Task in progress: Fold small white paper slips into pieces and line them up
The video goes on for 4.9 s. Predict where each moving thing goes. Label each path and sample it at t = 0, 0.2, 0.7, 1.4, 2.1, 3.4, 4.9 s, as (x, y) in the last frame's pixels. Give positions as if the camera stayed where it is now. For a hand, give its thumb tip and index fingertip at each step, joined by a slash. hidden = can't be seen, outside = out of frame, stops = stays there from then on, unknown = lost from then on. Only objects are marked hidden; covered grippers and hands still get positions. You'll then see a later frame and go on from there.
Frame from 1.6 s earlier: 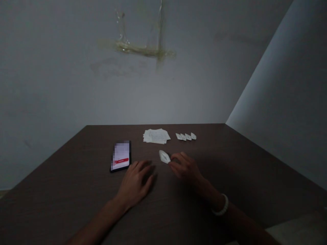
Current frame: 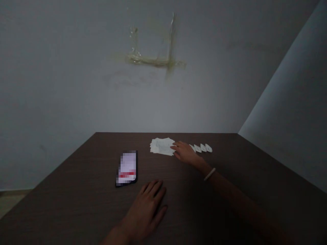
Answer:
white printed paper slip: (163, 146) (163, 146) (162, 146) (164, 147) (168, 176) (170, 179) (172, 185)
left hand: (164, 208)/(168, 190) (163, 209)/(167, 192) (162, 211)/(166, 192) (160, 202)/(164, 195) (162, 182)/(165, 174) (163, 183)/(167, 169) (167, 189)/(169, 185)
right hand: (175, 153)/(171, 148) (166, 154)/(165, 146) (164, 154)/(164, 151) (165, 157)/(165, 159) (181, 170)/(177, 169) (180, 178)/(175, 167) (176, 184)/(173, 183)

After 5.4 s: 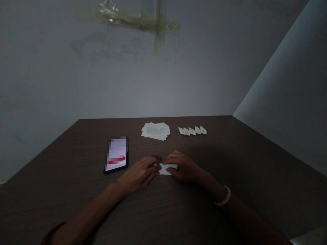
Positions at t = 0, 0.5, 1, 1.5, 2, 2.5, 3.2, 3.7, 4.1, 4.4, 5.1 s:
white printed paper slip: (165, 169) (163, 168) (163, 158) (166, 165) (168, 165) (169, 166) (169, 166) (169, 166) (169, 166) (169, 167) (171, 180)
left hand: (157, 173)/(162, 170) (154, 169)/(159, 161) (156, 159)/(156, 157) (158, 159)/(159, 161) (160, 158)/(159, 158) (160, 158)/(160, 158) (158, 157)/(159, 156) (157, 157)/(159, 157) (159, 157)/(159, 158) (159, 157)/(159, 158) (161, 161)/(163, 164)
right hand: (168, 170)/(162, 165) (169, 169)/(162, 164) (165, 163)/(166, 165) (165, 161)/(164, 157) (165, 160)/(163, 158) (164, 161)/(163, 158) (164, 160)/(163, 157) (164, 160)/(163, 157) (164, 161)/(163, 157) (164, 161)/(163, 157) (167, 157)/(167, 160)

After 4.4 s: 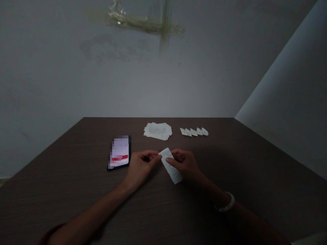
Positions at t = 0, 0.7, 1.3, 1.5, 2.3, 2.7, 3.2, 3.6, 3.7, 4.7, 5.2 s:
white printed paper slip: (171, 166) (173, 178) (171, 174) (170, 174) (168, 170) (168, 169) (168, 166) (166, 164) (167, 163) (171, 180) (172, 181)
left hand: (162, 156)/(162, 157) (164, 160)/(165, 163) (167, 165)/(168, 169) (167, 164)/(167, 170) (165, 161)/(167, 166) (164, 159)/(166, 162) (165, 161)/(166, 164) (163, 160)/(165, 161) (163, 158)/(163, 161) (164, 160)/(165, 162) (164, 160)/(165, 164)
right hand: (166, 161)/(166, 157) (170, 156)/(169, 159) (171, 154)/(170, 156) (172, 153)/(171, 157) (169, 157)/(167, 159) (169, 158)/(167, 160) (169, 156)/(168, 159) (169, 158)/(167, 160) (168, 159)/(167, 161) (169, 159)/(167, 161) (170, 158)/(170, 164)

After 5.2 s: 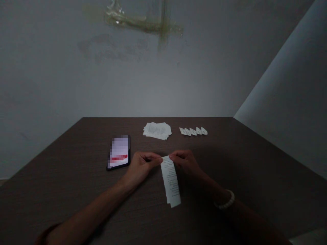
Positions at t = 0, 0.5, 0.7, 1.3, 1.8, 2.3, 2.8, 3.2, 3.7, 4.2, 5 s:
white printed paper slip: (171, 180) (162, 181) stops
left hand: (164, 159)/(164, 163) (158, 163)/(159, 166) (157, 165)/(158, 165) (158, 169)/(159, 167) (157, 174)/(158, 166) (161, 180)/(159, 167) (159, 185)/(160, 166) (159, 185)/(160, 168) (159, 184)/(160, 167) (159, 185)/(160, 166) (163, 178)/(159, 169)
right hand: (170, 157)/(170, 163) (166, 164)/(166, 165) (165, 165)/(166, 165) (168, 170)/(166, 166) (169, 177)/(165, 165) (169, 178)/(165, 165) (169, 182)/(165, 165) (169, 183)/(165, 166) (171, 186)/(165, 170) (170, 186)/(166, 170) (169, 193)/(166, 169)

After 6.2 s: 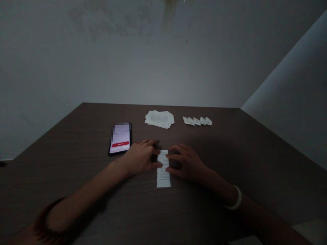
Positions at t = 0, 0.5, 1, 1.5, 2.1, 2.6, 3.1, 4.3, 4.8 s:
white printed paper slip: (163, 169) (163, 168) (162, 166) (164, 161) (176, 148) stops
left hand: (162, 166)/(160, 155) (162, 172)/(160, 154) (158, 171)/(163, 152) (157, 163)/(163, 154) (162, 163)/(166, 158) stops
right hand: (168, 170)/(166, 158) (170, 188)/(165, 157) (174, 174)/(169, 162) (177, 174)/(168, 167) (179, 164)/(176, 153) (178, 164)/(176, 153) (178, 164)/(174, 153) (193, 159)/(184, 151) (202, 156)/(192, 150)

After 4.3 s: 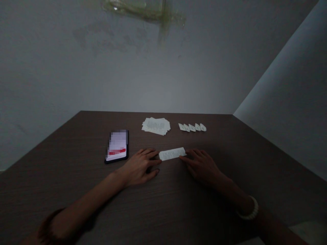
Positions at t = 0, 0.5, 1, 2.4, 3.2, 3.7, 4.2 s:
white printed paper slip: (172, 154) (172, 154) (167, 154) (165, 156) (166, 156) (163, 155) (164, 153)
left hand: (158, 172)/(163, 163) (157, 171)/(163, 164) (156, 165)/(157, 166) (155, 160)/(159, 154) (155, 161)/(161, 154) (155, 163)/(159, 155) (158, 174)/(162, 163)
right hand: (189, 165)/(180, 157) (198, 162)/(187, 156) (175, 157)/(172, 151) (172, 161)/(168, 152) (174, 160)/(172, 155) (176, 157)/(173, 158) (179, 149)/(181, 147)

